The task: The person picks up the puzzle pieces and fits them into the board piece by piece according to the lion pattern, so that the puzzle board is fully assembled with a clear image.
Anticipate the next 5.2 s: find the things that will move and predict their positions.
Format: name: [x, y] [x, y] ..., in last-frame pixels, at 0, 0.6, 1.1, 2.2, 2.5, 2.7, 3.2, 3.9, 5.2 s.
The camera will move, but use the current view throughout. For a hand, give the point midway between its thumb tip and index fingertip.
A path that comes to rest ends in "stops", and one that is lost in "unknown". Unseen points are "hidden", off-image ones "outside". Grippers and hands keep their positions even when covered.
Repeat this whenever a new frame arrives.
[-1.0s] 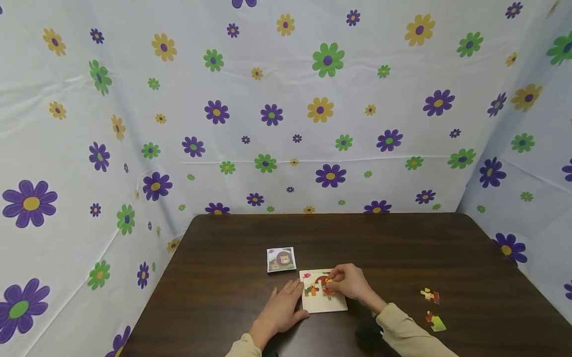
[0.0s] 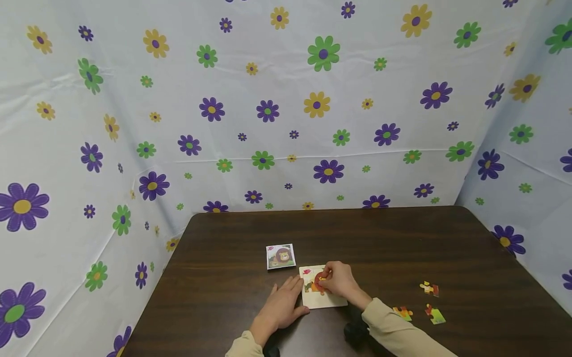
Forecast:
right hand: [322, 285] [322, 286] [322, 286] [319, 289] [318, 288] [319, 287] [340, 275] [380, 276] [429, 288]

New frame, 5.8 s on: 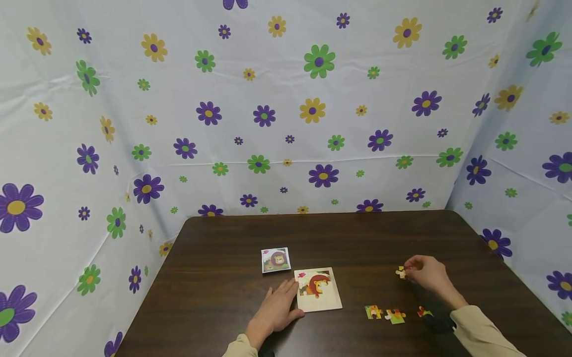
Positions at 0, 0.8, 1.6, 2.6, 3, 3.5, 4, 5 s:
yellow and red lion face puzzle piece: [404, 271] [356, 262] [331, 281] [328, 285] stops
right hand: [409, 273] [360, 263] [331, 282] [328, 285] [328, 285] [327, 287] [326, 290] [323, 293]

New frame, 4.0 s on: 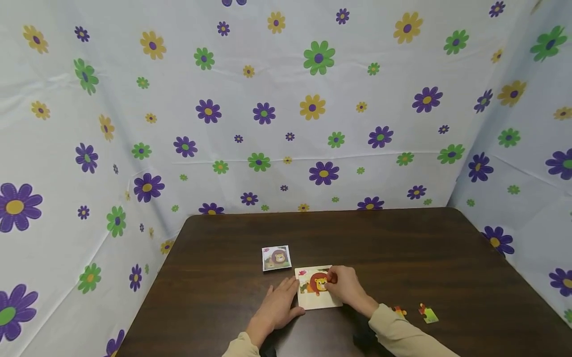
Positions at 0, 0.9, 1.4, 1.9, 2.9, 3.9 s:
orange and green lion cub corner puzzle piece: [373, 310] [373, 310] [373, 310] [373, 310] [373, 310] [369, 295]
right hand: [327, 288] [324, 291] [324, 293] [324, 293] [358, 301] [368, 299]

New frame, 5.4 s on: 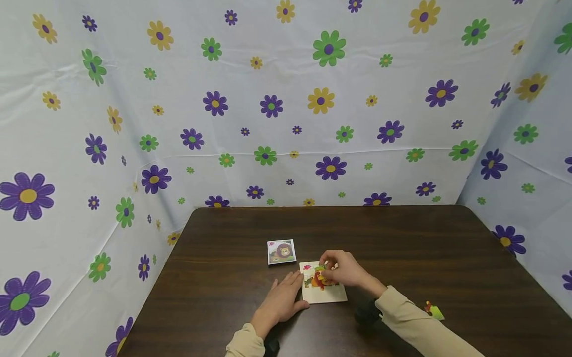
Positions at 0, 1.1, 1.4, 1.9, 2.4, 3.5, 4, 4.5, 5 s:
orange and green lion cub corner puzzle piece: [322, 276] [315, 281] [314, 282] [313, 283] [313, 287] [310, 290] stops
right hand: [321, 273] [316, 281] [314, 282] [314, 287] [314, 289] [313, 291] stops

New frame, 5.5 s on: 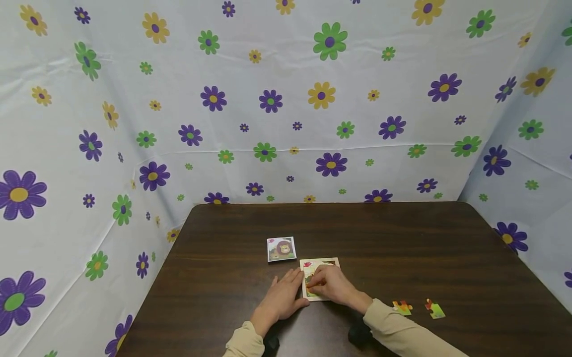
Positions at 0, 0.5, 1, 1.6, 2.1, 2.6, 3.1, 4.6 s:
green and orange lion paws puzzle piece: [402, 307] [402, 307] [402, 307] [402, 307] [402, 307] [400, 307] [388, 292] [327, 285]
right hand: [308, 293] [308, 293] [315, 284] [350, 288] [377, 299] [400, 310] [389, 296] [328, 285]

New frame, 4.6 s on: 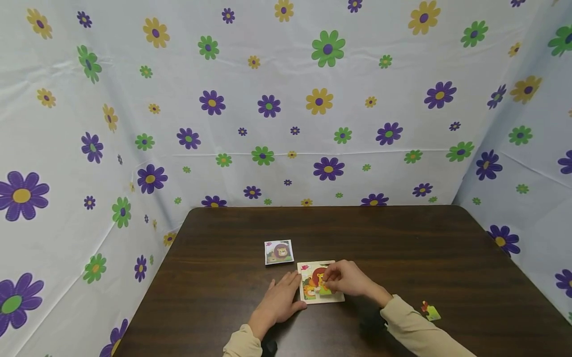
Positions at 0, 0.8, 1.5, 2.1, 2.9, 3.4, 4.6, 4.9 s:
right hand: [326, 287] [322, 291] [323, 290] [323, 292] [321, 298] [321, 298] [396, 295] [409, 302]

